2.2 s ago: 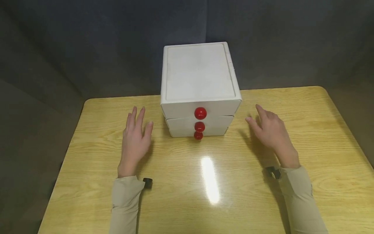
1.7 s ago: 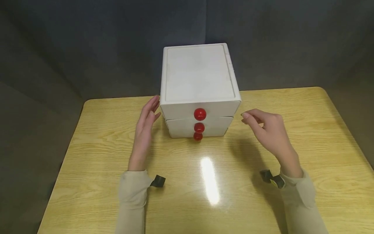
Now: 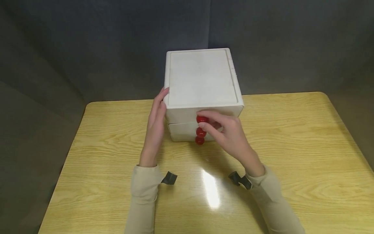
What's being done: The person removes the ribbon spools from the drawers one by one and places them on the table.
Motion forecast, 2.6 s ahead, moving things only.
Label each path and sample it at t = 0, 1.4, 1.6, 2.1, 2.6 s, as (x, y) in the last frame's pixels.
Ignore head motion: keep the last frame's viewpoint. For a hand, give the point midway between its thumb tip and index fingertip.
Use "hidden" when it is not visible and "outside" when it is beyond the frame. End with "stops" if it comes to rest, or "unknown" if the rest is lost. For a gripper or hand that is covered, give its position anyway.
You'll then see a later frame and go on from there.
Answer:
white top drawer with red knob: (203, 116) (203, 131) (204, 135) (206, 146) (207, 149)
right hand: (199, 121) (198, 141) (199, 145) (202, 157) (204, 161)

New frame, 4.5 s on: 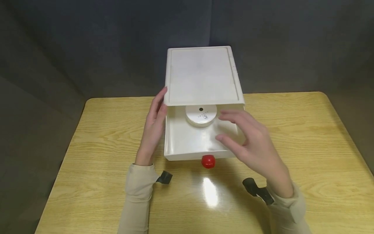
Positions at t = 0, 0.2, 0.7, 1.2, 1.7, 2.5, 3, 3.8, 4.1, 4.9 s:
white top drawer with red knob: (207, 153) (207, 153) (207, 153) (209, 161) stops
white spool of pale ribbon: (201, 114) (201, 114) (201, 114) (202, 119) (201, 119) (197, 125) (198, 132) (221, 127) (235, 120) (262, 112)
right hand: (217, 127) (213, 126) (207, 133) (208, 126) (203, 126) (198, 131) (202, 136) (225, 131) (236, 124) (262, 117)

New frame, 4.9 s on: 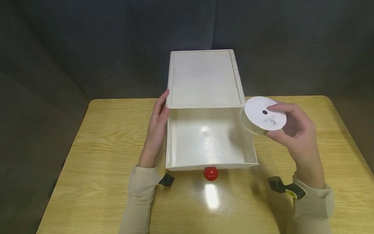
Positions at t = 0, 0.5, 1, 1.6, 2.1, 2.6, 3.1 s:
white spool of pale ribbon: (264, 115) (269, 109) (275, 107) (278, 104) (276, 107) (270, 115) (265, 122)
right hand: (263, 120) (269, 114) (273, 113) (276, 110) (275, 111) (267, 118) (262, 123)

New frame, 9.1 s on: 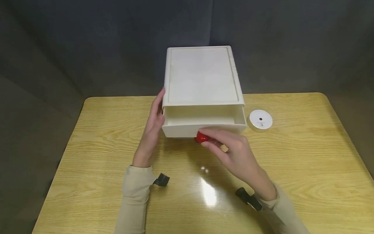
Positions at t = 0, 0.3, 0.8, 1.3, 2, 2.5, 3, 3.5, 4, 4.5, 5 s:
white top drawer with red knob: (203, 129) (203, 127) (203, 123) (203, 117) (202, 113) stops
left hand: (166, 100) (166, 99) (167, 101) (168, 101) (167, 100) (165, 98) (166, 96) stops
right hand: (201, 138) (202, 136) (201, 132) (201, 124) (201, 118) (201, 118) (201, 119) (201, 120) (204, 131) (196, 131) (196, 131)

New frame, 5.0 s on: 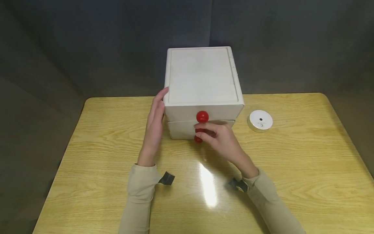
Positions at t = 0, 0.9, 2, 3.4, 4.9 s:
white middle drawer with red knob: (200, 127) (202, 139) (203, 154) (202, 159) (203, 159)
right hand: (196, 132) (198, 147) (200, 162) (197, 165) (200, 138)

